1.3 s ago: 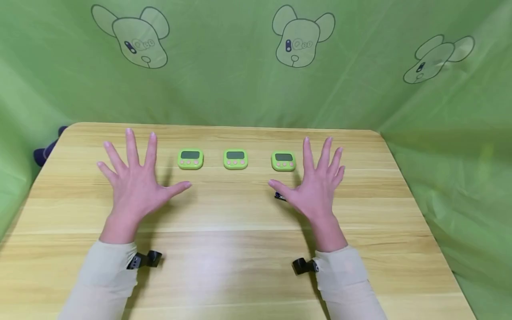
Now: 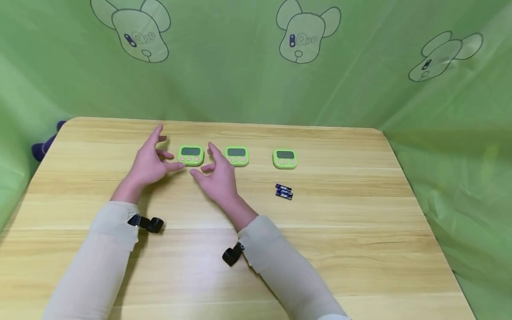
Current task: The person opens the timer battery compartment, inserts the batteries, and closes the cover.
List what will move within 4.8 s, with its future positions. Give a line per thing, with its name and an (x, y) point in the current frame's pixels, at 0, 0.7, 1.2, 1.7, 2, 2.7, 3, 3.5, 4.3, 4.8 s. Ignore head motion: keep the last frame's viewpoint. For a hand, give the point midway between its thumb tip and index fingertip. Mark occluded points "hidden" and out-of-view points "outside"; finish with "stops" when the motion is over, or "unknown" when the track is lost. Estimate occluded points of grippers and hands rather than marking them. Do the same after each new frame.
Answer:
green digital timer: (191, 156) (189, 155) (189, 159) (191, 169) (199, 175) (229, 180) (232, 180) (233, 179) (229, 184) (228, 185)
left hand: (186, 144) (195, 155) (194, 162) (196, 171) (204, 175) (233, 181) stops
right hand: (215, 155) (211, 157) (210, 161) (213, 174) (220, 181) (249, 188) (250, 187) (254, 184) (249, 182) (250, 182)

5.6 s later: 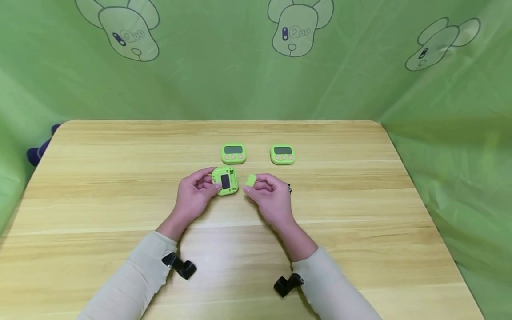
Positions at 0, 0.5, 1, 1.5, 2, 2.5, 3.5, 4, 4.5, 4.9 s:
green battery cover: (250, 182) (287, 180) (298, 185) stops
dark blue AAA battery: (283, 192) (283, 192) (283, 192) (283, 192) (282, 191) (280, 197) (256, 189) (235, 184) (231, 182) (231, 182)
right hand: (260, 184) (298, 179) (312, 183) (308, 182) (297, 192) (295, 199) (271, 184) (250, 183) (246, 183) (246, 184)

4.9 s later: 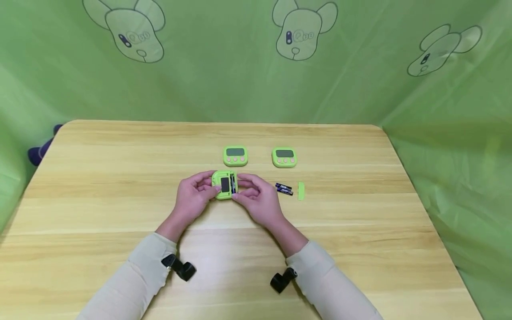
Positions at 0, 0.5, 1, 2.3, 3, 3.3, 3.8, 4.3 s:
green battery cover: (302, 190) (302, 190) (302, 190) (301, 189) (292, 183) (270, 183) (242, 182) (236, 183)
right hand: (247, 187) (247, 185) (250, 184) (314, 188) (304, 185) (283, 185) (256, 184) (250, 184)

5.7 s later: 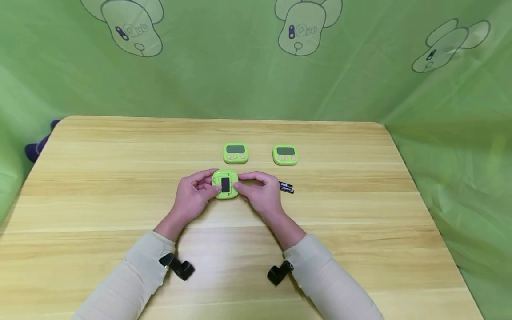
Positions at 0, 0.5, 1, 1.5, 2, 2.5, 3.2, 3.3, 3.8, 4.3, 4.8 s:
green digital timer: (226, 184) (225, 185) (225, 184) (226, 184) (226, 188) (222, 181) (216, 173) (214, 172) (204, 164) (188, 153) (188, 153)
left hand: (232, 179) (232, 180) (233, 179) (232, 179) (234, 182) (229, 175) (222, 168) (220, 167) (209, 166) (195, 157) (193, 155)
right hand: (248, 181) (248, 182) (247, 180) (246, 179) (246, 186) (245, 177) (237, 181) (236, 180) (227, 169) (211, 155) (211, 155)

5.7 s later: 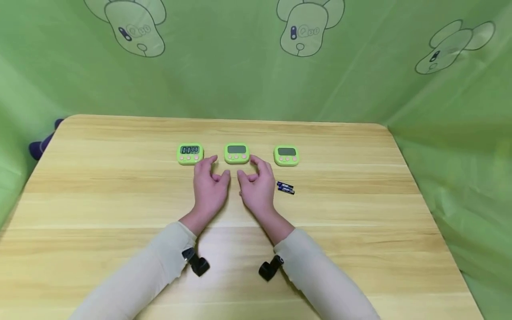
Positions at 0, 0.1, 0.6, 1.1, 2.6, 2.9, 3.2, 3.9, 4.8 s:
green digital timer: (236, 153) (236, 153) (236, 153) (237, 157) (226, 178) stops
green battery cover: hidden hidden hidden hidden (235, 176) (235, 177) (237, 176) (243, 176) (247, 185)
right hand: (257, 164) (258, 160) (257, 155) (256, 160) (246, 177) (246, 177) (248, 175) (256, 178) (261, 182)

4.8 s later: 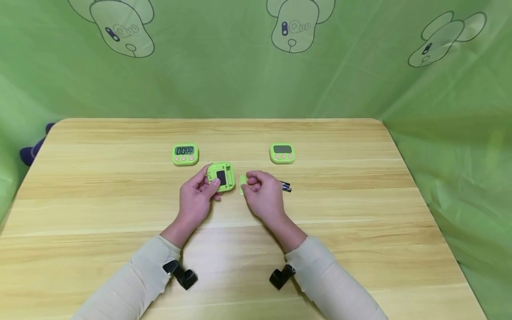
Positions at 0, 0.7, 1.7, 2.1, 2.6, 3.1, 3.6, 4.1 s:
dark blue AAA battery: (286, 188) hidden (276, 196) (267, 193) (250, 182) (233, 178) (229, 174) (229, 176)
right hand: (257, 181) (276, 194) (287, 197) (279, 193) (264, 183) (248, 181) (242, 181) (244, 175)

